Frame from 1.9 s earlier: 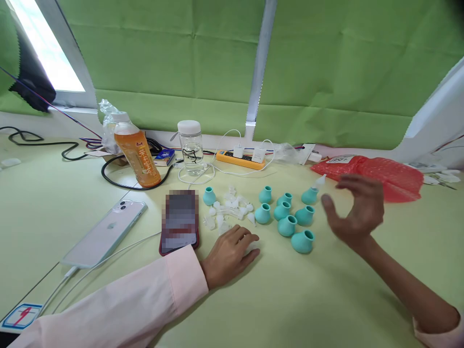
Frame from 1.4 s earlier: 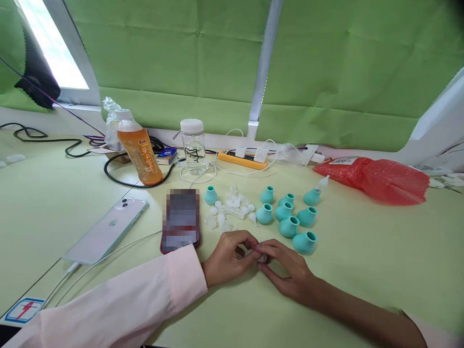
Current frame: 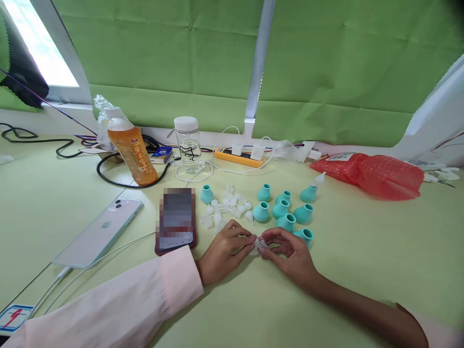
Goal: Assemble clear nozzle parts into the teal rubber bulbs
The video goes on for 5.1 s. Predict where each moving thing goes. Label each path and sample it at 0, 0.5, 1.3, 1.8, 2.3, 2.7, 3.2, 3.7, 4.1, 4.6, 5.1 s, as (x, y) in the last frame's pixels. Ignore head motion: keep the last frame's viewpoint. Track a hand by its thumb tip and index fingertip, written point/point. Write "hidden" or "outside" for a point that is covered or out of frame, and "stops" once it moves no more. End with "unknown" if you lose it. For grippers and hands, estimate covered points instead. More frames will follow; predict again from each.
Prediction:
teal rubber bulb: (304, 237) (304, 237) (304, 237) (304, 237) (304, 237) (302, 250) (269, 256) (265, 268) (262, 267) (266, 257) (266, 263)
clear plastic nozzle base: (259, 245) (258, 246) (257, 247) (256, 251) (253, 236) (249, 234) (245, 239) (246, 258) (244, 261) (249, 240) (262, 249)
left hand: (254, 246)/(262, 244) (254, 247)/(262, 243) (260, 255)/(264, 241) (260, 259)/(264, 249) (252, 245)/(258, 231) (252, 241)/(254, 228) (248, 237)/(243, 239) (243, 243)/(230, 259) (243, 241)/(230, 262) (234, 231)/(238, 244) (224, 241)/(228, 226)
right hand: (260, 249)/(262, 241) (260, 249)/(262, 242) (260, 250)/(264, 242) (260, 254)/(263, 248) (302, 233)/(310, 218) (296, 259)/(297, 245) (265, 267)/(260, 256) (260, 270)/(257, 267) (251, 286)/(257, 271) (253, 266)/(256, 258) (258, 266)/(255, 258)

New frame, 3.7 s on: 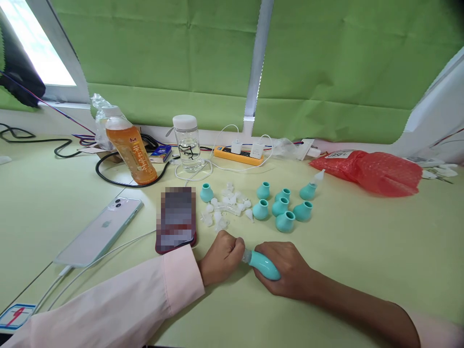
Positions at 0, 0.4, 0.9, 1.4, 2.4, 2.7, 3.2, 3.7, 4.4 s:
teal rubber bulb: (265, 265) (261, 263) (265, 254) (266, 258) (270, 255) (271, 255) (268, 256) (269, 257) (309, 213)
clear plastic nozzle base: (246, 255) (244, 258) (248, 237) (262, 246) (259, 237) (261, 237) (256, 238) (257, 238) (327, 192)
translucent pointed nozzle tip: hidden hidden hidden (220, 228) (244, 216) (251, 226) (248, 229) (249, 231) (335, 173)
left hand: (243, 241)/(230, 256) (243, 239)/(230, 259) (234, 228)/(238, 242) (224, 238)/(228, 224) (249, 219)/(249, 213) (250, 222)/(253, 220) (248, 223)/(246, 225) (249, 225)/(248, 230) (245, 237)/(256, 228)
right hand: (260, 267)/(257, 264) (251, 282)/(257, 268) (253, 263)/(256, 255) (258, 263)/(254, 255) (257, 251)/(255, 243) (257, 249)/(256, 245) (254, 249)/(254, 249) (253, 250)/(251, 243) (308, 206)/(308, 194)

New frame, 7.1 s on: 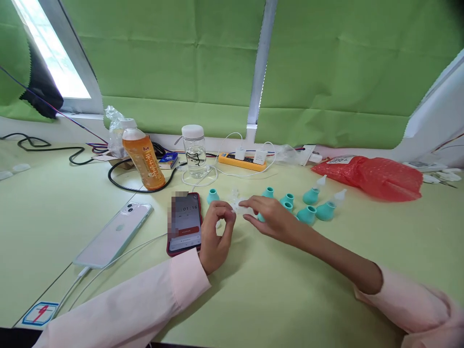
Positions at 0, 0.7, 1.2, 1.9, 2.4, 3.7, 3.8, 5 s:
clear plastic nozzle base: hidden (255, 238) hidden hidden (253, 242) (264, 242) (264, 242) (265, 235)
left hand: (234, 217)/(234, 219) (252, 232)/(251, 230) (258, 237)/(259, 236) (237, 203)/(232, 199) (247, 220)/(246, 216) (259, 239)/(262, 239) (260, 238)/(263, 239) (258, 252)/(262, 227)
right hand: (246, 216)/(240, 208) (261, 241)/(259, 228) (256, 309)/(250, 313) (229, 249)/(219, 232) (253, 241)/(247, 233) (267, 243)/(259, 231) (267, 243)/(259, 231) (270, 232)/(265, 226)

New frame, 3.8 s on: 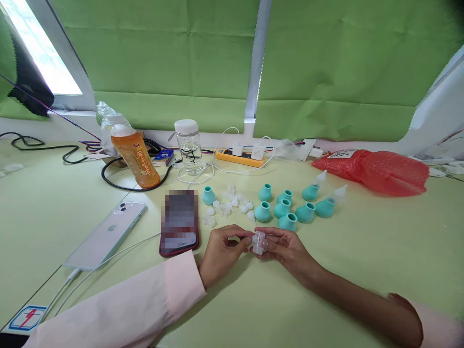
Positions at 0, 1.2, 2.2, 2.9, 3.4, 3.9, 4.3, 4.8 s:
clear plastic nozzle base: (259, 243) (261, 234) (259, 245) (260, 250) (265, 249) (262, 247) (264, 249) (268, 236)
left hand: (254, 239)/(258, 239) (252, 253)/(257, 226) (178, 160)/(176, 161) (200, 189)/(202, 185) (250, 248)/(258, 229) (246, 252)/(263, 247) (238, 214)/(249, 212) (244, 216)/(247, 217)
right hand: (262, 244)/(255, 230) (265, 231)/(260, 225) (263, 245)/(256, 235) (263, 249)/(258, 239) (269, 250)/(275, 246) (265, 251)/(277, 252) (264, 257)/(264, 245) (271, 239)/(273, 228)

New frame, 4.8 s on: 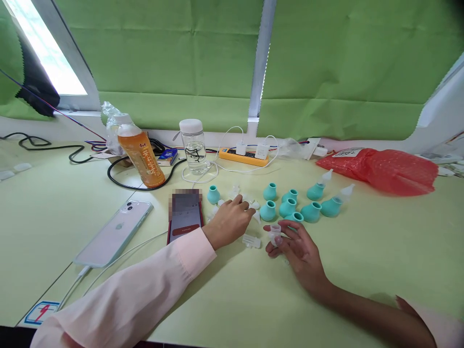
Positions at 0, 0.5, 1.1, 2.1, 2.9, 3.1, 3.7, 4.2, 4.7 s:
teal rubber bulb: (294, 218) (294, 218) (294, 218) (294, 218) (294, 218) (294, 218) (294, 226) (282, 236) (266, 253)
clear plastic nozzle base: (275, 235) (293, 227) (334, 203) (302, 212) (298, 211) (296, 211) (296, 210) (302, 216) (287, 238)
left hand: (250, 215)/(253, 216) (286, 272)/(290, 270) (254, 228)/(261, 225) (269, 253)/(271, 246) (269, 253)/(271, 247) (269, 254)/(271, 248) (270, 254)/(271, 248) (286, 253)/(275, 217) (274, 259)/(274, 247)
right hand: (278, 238)/(280, 227) (301, 223)/(294, 214) (328, 206)/(336, 195) (301, 219)/(303, 217) (299, 217)/(297, 217) (297, 218)/(295, 218) (294, 213)/(295, 218) (300, 225)/(298, 227) (290, 244)/(285, 249)

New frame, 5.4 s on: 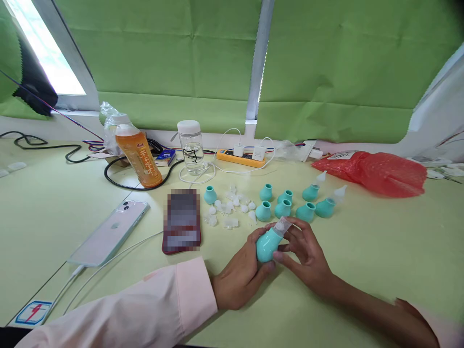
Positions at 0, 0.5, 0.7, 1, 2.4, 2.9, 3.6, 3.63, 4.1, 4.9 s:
teal rubber bulb: (268, 246) (267, 253) (267, 255) (271, 252) (287, 253) (288, 250) (289, 254) (289, 255) (289, 260) (288, 259)
clear plastic nozzle base: (281, 227) (277, 232) (278, 234) (283, 231) (270, 238) (271, 238) (269, 245) (269, 245) (269, 246) (266, 248)
translucent pointed nozzle tip: hidden hidden hidden hidden hidden (262, 227) (259, 239) (259, 239) (261, 240) (258, 243)
left hand: (273, 267)/(270, 229) (271, 269)/(268, 241) (273, 270)/(271, 241) (278, 283)/(273, 239) (247, 226)/(252, 226) (262, 227)/(260, 222) (261, 242)/(264, 237) (260, 242)/(264, 238) (262, 242)/(264, 238) (265, 249)/(264, 244)
right hand: (276, 254)/(282, 223) (271, 267)/(278, 223) (275, 260)/(277, 225) (278, 252)/(285, 222) (275, 250)/(270, 238) (273, 248)/(267, 235) (274, 255)/(262, 239) (274, 256)/(262, 239) (276, 256)/(263, 239) (275, 260)/(262, 240)

